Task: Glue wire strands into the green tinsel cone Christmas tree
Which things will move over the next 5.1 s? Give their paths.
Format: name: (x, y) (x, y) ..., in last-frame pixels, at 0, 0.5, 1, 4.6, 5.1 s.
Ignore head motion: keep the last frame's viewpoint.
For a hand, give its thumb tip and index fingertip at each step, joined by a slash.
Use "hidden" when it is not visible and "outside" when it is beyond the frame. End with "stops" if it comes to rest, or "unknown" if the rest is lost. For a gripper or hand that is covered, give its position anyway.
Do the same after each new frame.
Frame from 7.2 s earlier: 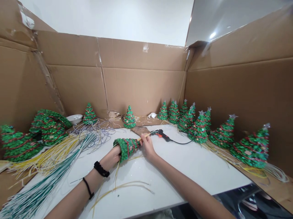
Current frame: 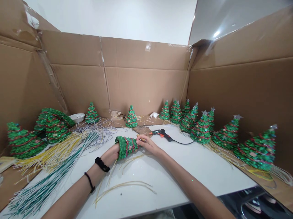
right hand: (137, 140)/(139, 143) (144, 130)/(140, 137) (142, 133)/(143, 139) (138, 139)/(138, 141) (142, 135)/(142, 139)

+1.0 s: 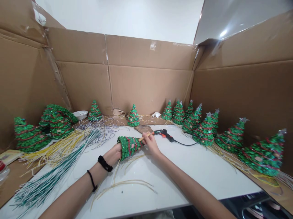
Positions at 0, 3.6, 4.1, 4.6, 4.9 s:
small wooden-handled tool: (147, 136) (148, 135) (148, 134) (153, 133) (157, 137)
pale yellow wire strand: (114, 175) (116, 171) (115, 171) (110, 170) (107, 163)
left hand: (137, 140)/(140, 138) (134, 138)/(137, 140) (134, 140)/(138, 139) (134, 142)/(137, 141) (124, 147)/(127, 143)
right hand: (143, 132)/(145, 138) (140, 138)/(140, 140) (144, 134)/(144, 138) (152, 128)/(151, 127) (148, 130)/(149, 138)

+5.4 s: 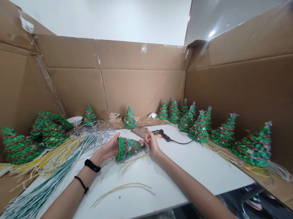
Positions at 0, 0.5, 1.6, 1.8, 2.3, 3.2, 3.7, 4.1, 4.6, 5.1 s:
right hand: (148, 130)/(149, 143) (148, 130)/(147, 142) (144, 133)/(143, 145) (144, 133)/(143, 145) (144, 133)/(143, 145) (142, 134)/(142, 148) (142, 134)/(142, 147) stops

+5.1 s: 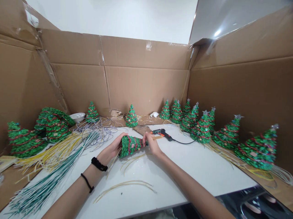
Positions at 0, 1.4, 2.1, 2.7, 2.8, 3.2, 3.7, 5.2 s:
pale yellow wire strand: (110, 169) (116, 168) (118, 168) (115, 168) stops

